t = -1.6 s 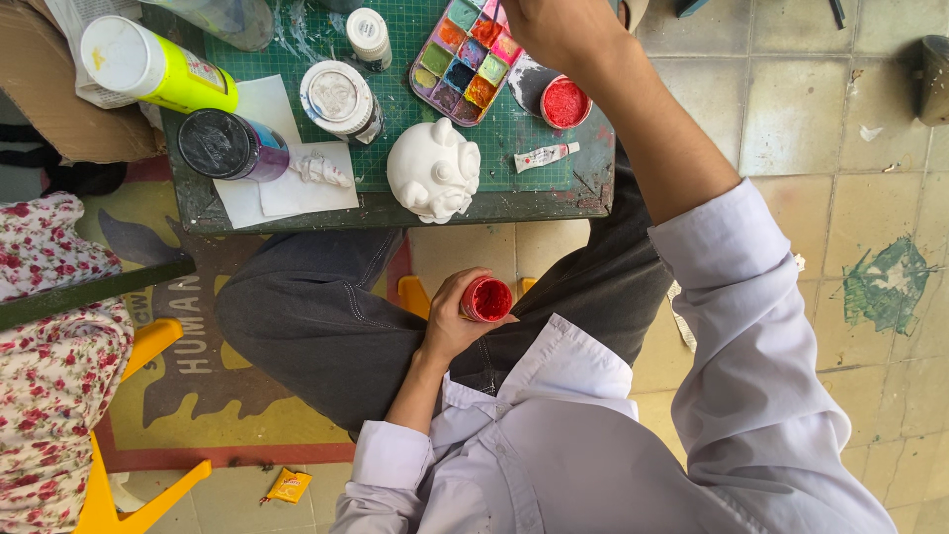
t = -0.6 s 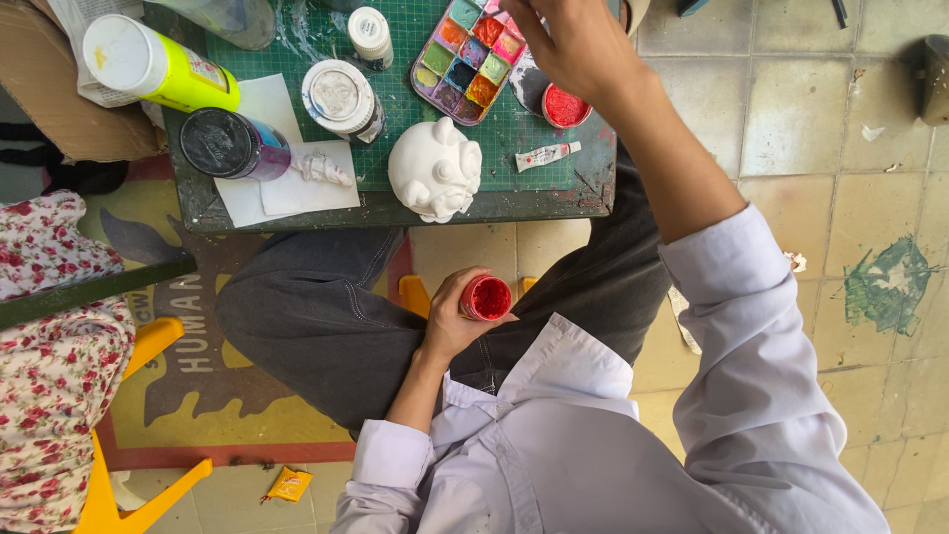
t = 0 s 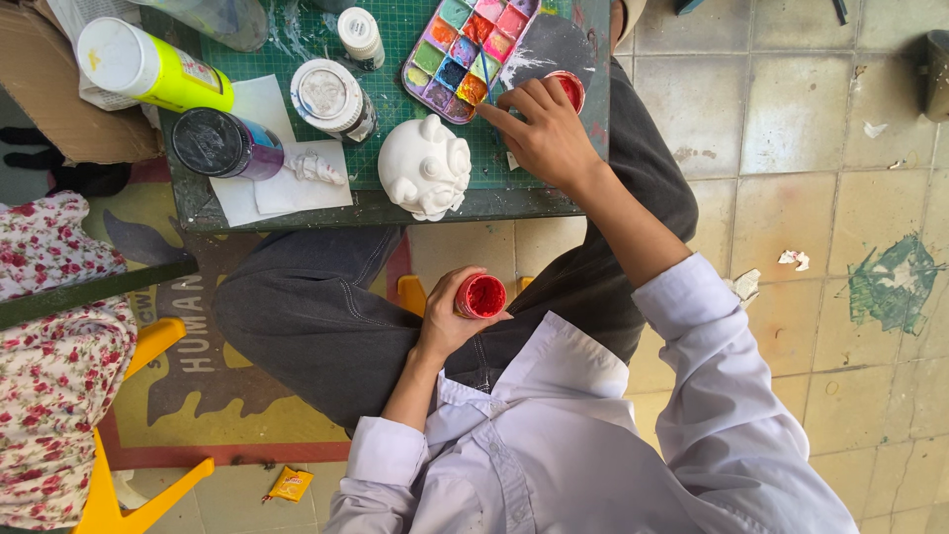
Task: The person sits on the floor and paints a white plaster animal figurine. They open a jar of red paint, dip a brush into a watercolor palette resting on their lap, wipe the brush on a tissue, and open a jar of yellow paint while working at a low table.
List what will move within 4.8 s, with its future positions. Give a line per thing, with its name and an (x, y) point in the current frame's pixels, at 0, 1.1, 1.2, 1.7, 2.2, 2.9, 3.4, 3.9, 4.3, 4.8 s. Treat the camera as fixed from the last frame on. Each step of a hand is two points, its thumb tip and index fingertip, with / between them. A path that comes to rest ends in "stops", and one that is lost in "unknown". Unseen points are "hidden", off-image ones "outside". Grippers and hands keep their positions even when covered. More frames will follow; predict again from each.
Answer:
red paint jar: (479, 297) (505, 277) (505, 277) (516, 284) (543, 270) (535, 300) (538, 282) (533, 294) (524, 262) (531, 288)
white jar lid with red paint inside: (565, 90) (547, 259) (552, 253) (548, 277) (578, 263) (568, 299) (559, 272) (563, 292) (542, 248) (559, 271)
left hand: (506, 317)/(480, 270) (534, 293)/(502, 247) (535, 296)/(503, 249) (546, 301)/(527, 255) (560, 290)/(550, 239) (560, 325)/(550, 274) (555, 303)/(541, 256) (551, 331)/(552, 279) (550, 286)/(531, 235) (559, 323)/(557, 280)
right hand: (505, 124)/(485, 102) (572, 278)/(535, 227) (574, 277)/(540, 224) (549, 313)/(552, 249) (591, 300)/(581, 232) (587, 348)/(572, 274) (553, 290)/(581, 288) (564, 332)/(543, 268) (533, 260)/(554, 223) (552, 299)/(546, 244)

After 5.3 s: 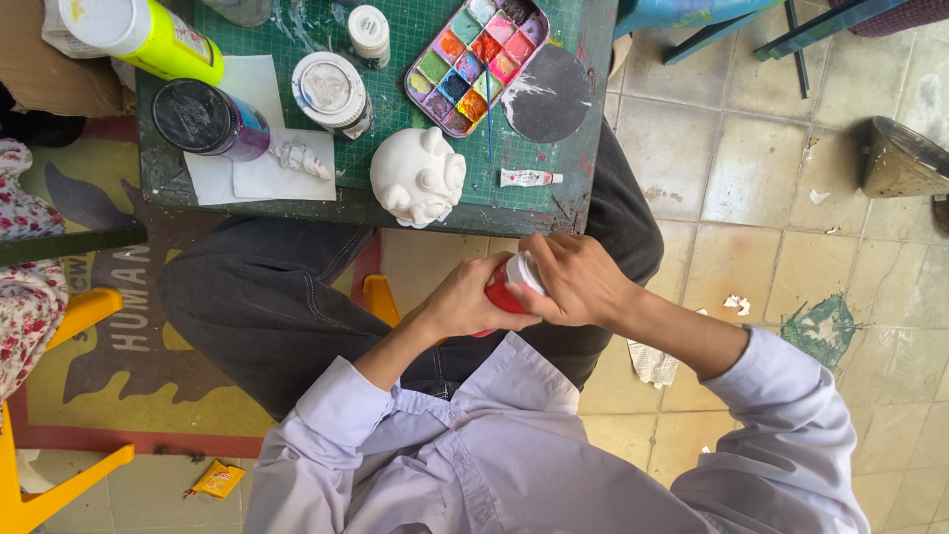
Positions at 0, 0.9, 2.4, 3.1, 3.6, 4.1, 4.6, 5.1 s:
red paint jar: (504, 294) (495, 305) outside outside outside outside hidden hidden
purple paint palette: (476, 59) (476, 59) (476, 59) (475, 63) (481, 60) (547, 79) (531, 302) (500, 322)
thin blue paintbrush: (489, 107) (489, 107) (489, 107) (489, 107) (493, 108) (562, 134) (565, 374) (541, 397)
left hand: (529, 322)/(521, 278) (523, 337)/(531, 301) (501, 332)/(503, 309) (527, 234)/(533, 213) (510, 236)/(526, 225) (497, 270)/(515, 251) (418, 274)/(518, 281) (429, 322)/(522, 309)
right hand: (514, 287)/(531, 251) (520, 322)/(517, 262) (509, 17)/(522, 5) (552, 36)/(545, 47) (548, 26)/(548, 41) (626, 55)/(624, 64) (608, 251)/(608, 253) (580, 266)/(574, 259)

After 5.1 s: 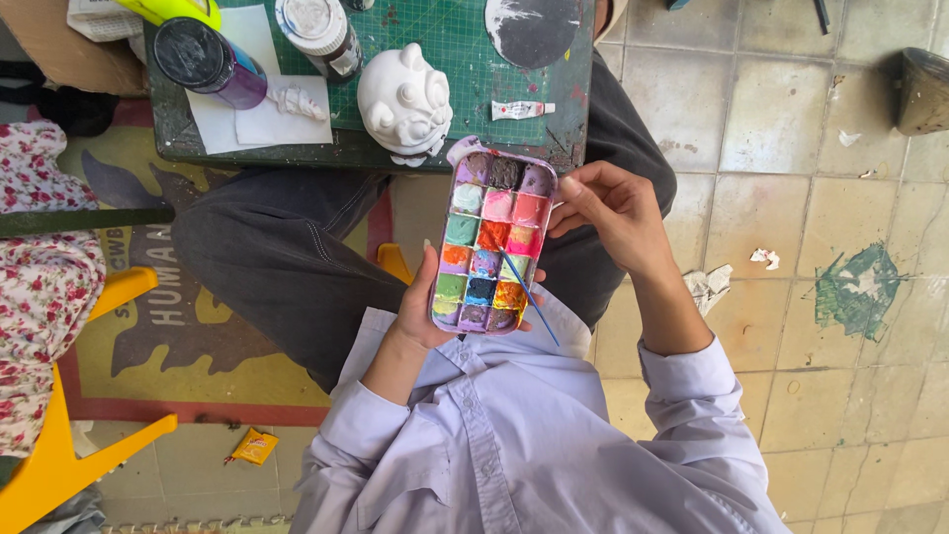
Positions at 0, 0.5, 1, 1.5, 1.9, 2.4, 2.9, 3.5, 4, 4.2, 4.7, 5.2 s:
purple paint palette: (492, 242) (477, 231) (476, 234) (475, 233) (479, 235) (478, 235) (483, 234) (487, 238) (486, 238) (485, 239) stops
thin blue paintbrush: (529, 297) (514, 273) (521, 273) (516, 272) (514, 267) (514, 271) (540, 279) (536, 257) (530, 251) (529, 253) (520, 265) (520, 257)
left hand: (421, 242)/(518, 234) (403, 244)/(498, 225) (402, 249)/(495, 227) (403, 250)/(498, 230) (405, 251)/(497, 227) (405, 248)/(499, 230) (423, 254)/(492, 238) (436, 266)/(491, 245) (439, 266)/(482, 237) (435, 264)/(487, 240) (432, 265)/(482, 244) (429, 262)/(480, 243)
right hand: (574, 186)/(568, 181) (525, 311)/(525, 303) (537, 305)/(537, 292) (553, 310)/(534, 300) (534, 316)/(529, 292) (536, 307)/(527, 294) (561, 310)/(556, 286) (538, 279)/(546, 263) (531, 267)/(537, 255) (530, 263)/(536, 252) (543, 276)/(531, 262) (528, 269)/(528, 254)

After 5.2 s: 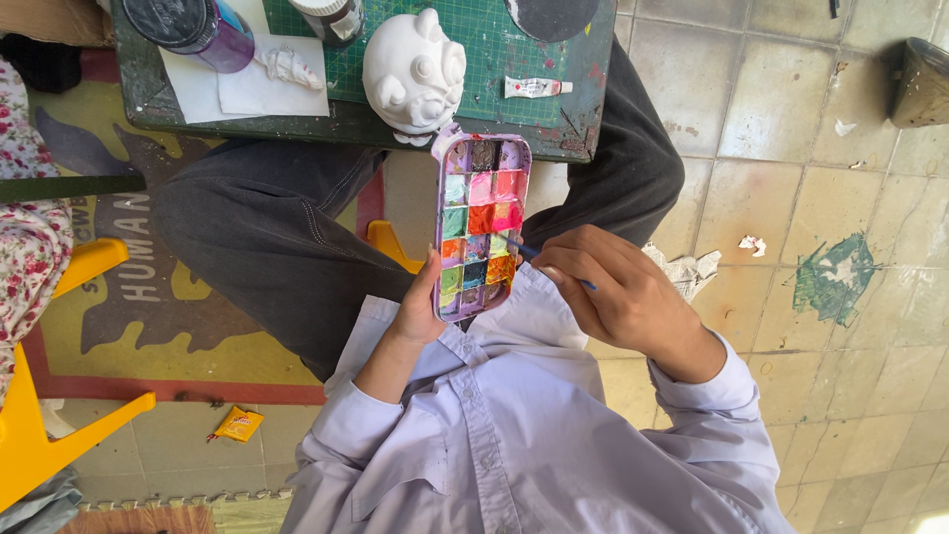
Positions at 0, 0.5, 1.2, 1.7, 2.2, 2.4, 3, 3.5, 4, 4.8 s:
thin blue paintbrush: (540, 258) (537, 257) (536, 258) (534, 254) (532, 258) (521, 254) (529, 247) (520, 254) (542, 240) (541, 249)
left hand: (432, 251)/(483, 231) (426, 243)/(486, 227) (407, 233)/(497, 224) (410, 232)/(487, 218) (410, 235)/(482, 220) (410, 236)/(475, 222) (411, 239)/(476, 228) (409, 238)/(477, 224) (403, 235)/(494, 222) (400, 239)/(491, 221)
right hand: (545, 269)/(548, 254) (538, 263)/(544, 253) (540, 259)/(541, 251) (539, 260)/(538, 245) (545, 270)/(534, 251) (544, 277)/(530, 256) (552, 280)/(531, 256) (552, 281)/(532, 257) (563, 254)/(553, 239) (553, 256)/(553, 241)

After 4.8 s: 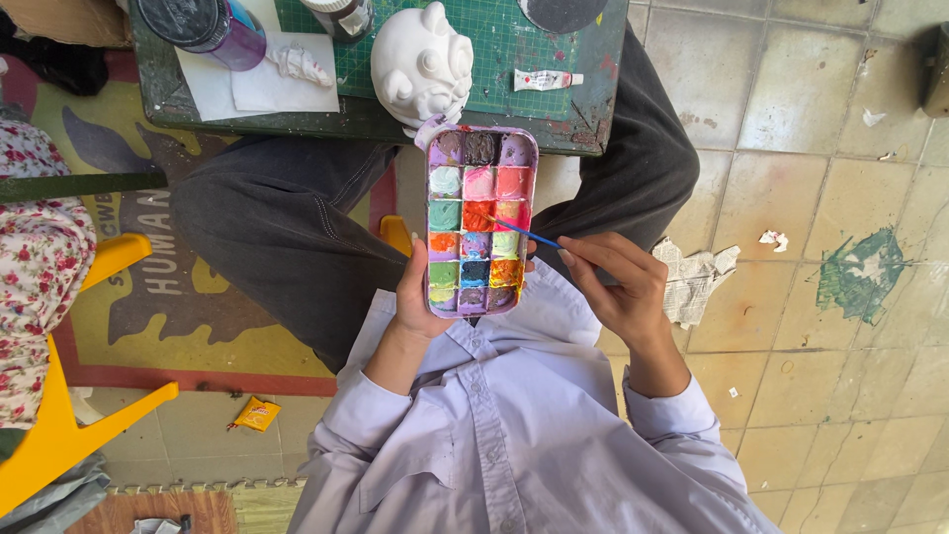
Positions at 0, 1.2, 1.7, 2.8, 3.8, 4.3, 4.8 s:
purple paint palette: (480, 221) (478, 219) (488, 221) (492, 223) (500, 230) stops
left hand: (410, 235)/(503, 217) (412, 238)/(499, 213) (427, 240)/(500, 219) (438, 246)/(502, 227) (445, 252)/(506, 233) stops
right hand: (566, 253)/(566, 237) (577, 250)/(581, 244) (570, 260)/(578, 248) (562, 256)/(560, 247) (559, 246)/(563, 248) (554, 237)/(556, 237) (550, 249)/(553, 242)

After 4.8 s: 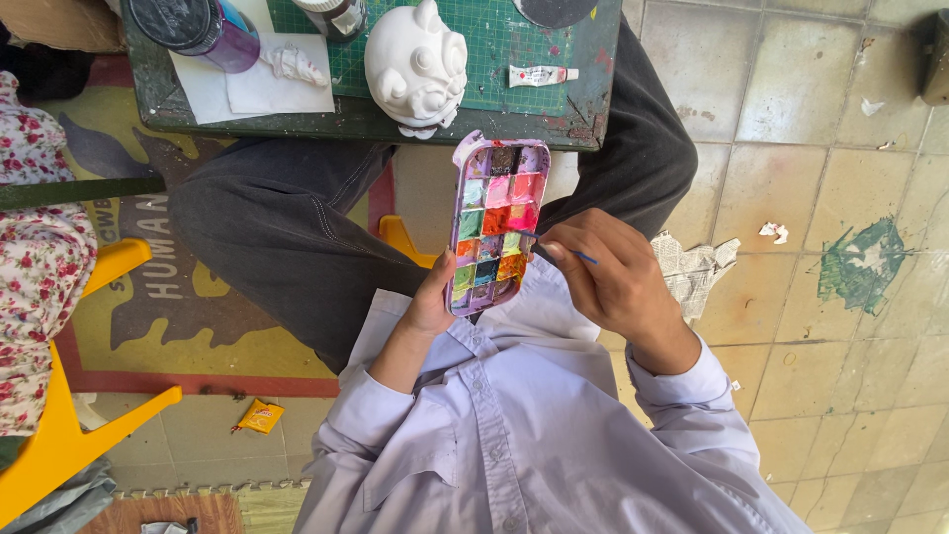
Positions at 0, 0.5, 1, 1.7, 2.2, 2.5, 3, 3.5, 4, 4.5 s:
left hand: (444, 250)/(501, 227) (438, 247)/(492, 227) (437, 247)/(491, 226) (436, 243)/(490, 226) (429, 242)/(498, 224) (427, 239)/(497, 221) (426, 239)/(495, 219) (424, 239)/(499, 220) (440, 251)/(489, 230) (442, 250)/(495, 231)
right hand: (549, 244)/(551, 238) (550, 247)/(552, 237) (543, 253)/(548, 240) (544, 252)/(545, 242) (545, 252)/(546, 241) (544, 257)/(544, 248) (547, 256)/(546, 245) (555, 258)/(554, 247) (543, 264)/(542, 247) (543, 262)/(547, 248)

